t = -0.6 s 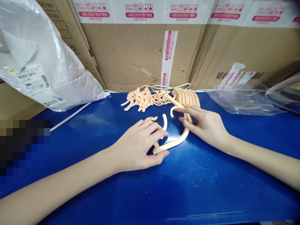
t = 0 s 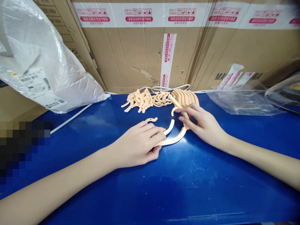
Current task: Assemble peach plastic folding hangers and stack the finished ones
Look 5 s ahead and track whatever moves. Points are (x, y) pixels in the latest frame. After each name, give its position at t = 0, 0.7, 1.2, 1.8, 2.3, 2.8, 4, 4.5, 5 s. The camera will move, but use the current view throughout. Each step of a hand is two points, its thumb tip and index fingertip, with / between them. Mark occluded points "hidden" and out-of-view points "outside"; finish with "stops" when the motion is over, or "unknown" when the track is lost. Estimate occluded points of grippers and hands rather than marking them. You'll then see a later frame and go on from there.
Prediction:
peach folding hanger: (181, 134) (182, 137) (178, 141) (170, 145) (159, 154) (155, 155) (149, 137) (148, 137) (156, 140)
small peach hanger extension piece: (150, 120) (150, 120) (150, 120) hidden hidden (154, 121) (188, 125) (187, 122) (183, 123)
left hand: (160, 144)/(163, 143) (161, 147)/(170, 146) (157, 139)/(165, 139) (156, 131)/(151, 133) (156, 141)/(154, 138) (156, 145)/(161, 147) (150, 125)/(150, 127) (148, 125)/(150, 127) (165, 148)/(161, 145)
right hand: (181, 118)/(175, 112) (182, 119)/(175, 116) (179, 127)/(172, 126) (178, 143)/(171, 136) (168, 124)/(162, 120) (159, 118)/(161, 118) (183, 129)/(180, 126) (185, 124)/(182, 122) (184, 128)/(179, 125)

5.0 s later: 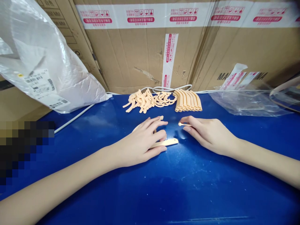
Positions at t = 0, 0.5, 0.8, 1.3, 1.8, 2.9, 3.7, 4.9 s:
peach folding hanger: (157, 141) (160, 136) (161, 136) (163, 134) (173, 126) (167, 134) (169, 136) (170, 139)
small peach hanger extension piece: (185, 124) (183, 128) (182, 130) (184, 128) (187, 122) (186, 131) (185, 134) (189, 139)
left hand: (166, 149)/(162, 146) (167, 141)/(159, 144) (168, 142)/(160, 144) (169, 140)/(162, 143) (177, 131)/(173, 128) (171, 140)/(168, 142) (171, 144)/(170, 143) (172, 146)/(170, 146)
right hand: (185, 129)/(180, 126) (183, 132)/(177, 132) (182, 134)/(177, 135) (181, 130)/(180, 135) (187, 122)/(190, 132) (181, 134)/(185, 140) (182, 138)/(187, 143) (183, 141)/(189, 138)

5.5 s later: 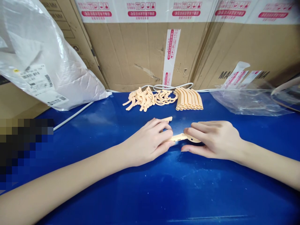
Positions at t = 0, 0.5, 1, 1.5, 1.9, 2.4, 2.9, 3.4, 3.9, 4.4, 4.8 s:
peach folding hanger: (172, 137) (171, 139) (159, 140) (157, 145) (158, 144) (165, 141) (176, 140) (181, 141) (180, 140) (171, 136) (147, 125)
small peach hanger extension piece: (192, 139) (193, 140) (189, 139) (176, 142) (171, 149) (176, 140) (181, 134) (187, 137) (186, 140) hidden hidden
left hand: (173, 143)/(170, 145) (173, 146)/(167, 147) (158, 131)/(163, 126) (160, 126)/(159, 120) (162, 131)/(161, 117) (170, 140)/(169, 122) (159, 134)/(176, 126) (167, 145)/(180, 128) (171, 150)/(178, 123) (166, 148)/(173, 124) (146, 134)/(153, 119)
right hand: (182, 149)/(187, 136) (182, 149)/(190, 142) (190, 144)/(186, 147) (189, 158)/(183, 155) (185, 161)/(179, 158) (186, 144)/(175, 142) (189, 127)/(183, 130) (186, 131)/(182, 131) (185, 134)/(182, 130) (182, 150)/(171, 132) (185, 139)/(176, 129)

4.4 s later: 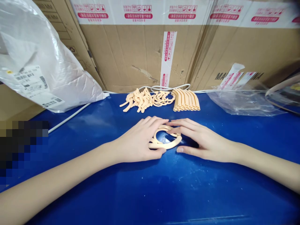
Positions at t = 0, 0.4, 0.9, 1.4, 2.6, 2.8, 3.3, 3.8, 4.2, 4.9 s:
peach folding hanger: (166, 137) (143, 127) (139, 121) (139, 121) (127, 120) stops
pair of long curved peach hanger arms: hidden hidden hidden hidden hidden hidden hidden (196, 99) (196, 99) (205, 87)
left hand: (163, 149)/(170, 126) (142, 135)/(151, 120) (139, 129)/(144, 116) (139, 128)/(144, 115) (152, 132)/(158, 119) (165, 143)/(170, 128) (165, 145)/(170, 131) stops
right hand: (179, 151)/(168, 133) (182, 141)/(173, 130) (182, 140)/(173, 131) (182, 140)/(173, 130) (182, 140)/(172, 130) (181, 140)/(172, 130) (181, 141)/(173, 130) (201, 90)/(201, 87) (189, 95)/(195, 90) (201, 86)/(204, 82)

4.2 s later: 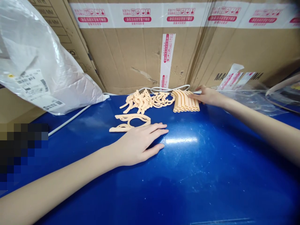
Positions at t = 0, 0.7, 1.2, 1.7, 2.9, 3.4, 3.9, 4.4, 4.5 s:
pair of long curved peach hanger arms: (195, 100) (204, 88) (176, 132) (174, 137) (173, 141) (174, 141) stops
left hand: (163, 145)/(170, 134) (163, 146)/(169, 133) (163, 142)/(166, 122) (163, 145)/(166, 135) (157, 146)/(162, 142) (157, 132)/(160, 133) (158, 131)/(159, 132) (155, 130)/(158, 133) (151, 129)/(159, 132)
right hand: (188, 96)/(195, 91) (200, 87)/(203, 83) (178, 138)/(171, 133) (174, 144)/(166, 137) (174, 149)/(169, 138) (174, 148)/(169, 137) (168, 105)/(166, 104) (157, 102)/(158, 103) (157, 101)/(158, 102)

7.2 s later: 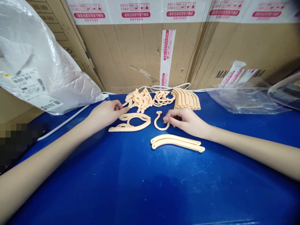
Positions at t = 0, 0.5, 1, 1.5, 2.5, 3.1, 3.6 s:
pair of small peach hanger extension pieces: (129, 104) (129, 105) (127, 103) (136, 88) (160, 109) (156, 114) (156, 115)
left hand: (131, 109)/(122, 113) (130, 110)/(122, 113) (126, 105)/(120, 108) (128, 98)/(123, 101) (148, 114)/(147, 121) (147, 114)/(145, 121) (149, 115)/(147, 118)
right hand: (165, 119)/(164, 124) (165, 120)/(165, 126) (164, 121)/(166, 126) (165, 119)/(165, 124) (172, 107)/(168, 102) (167, 116)/(163, 113) (167, 117)/(162, 113)

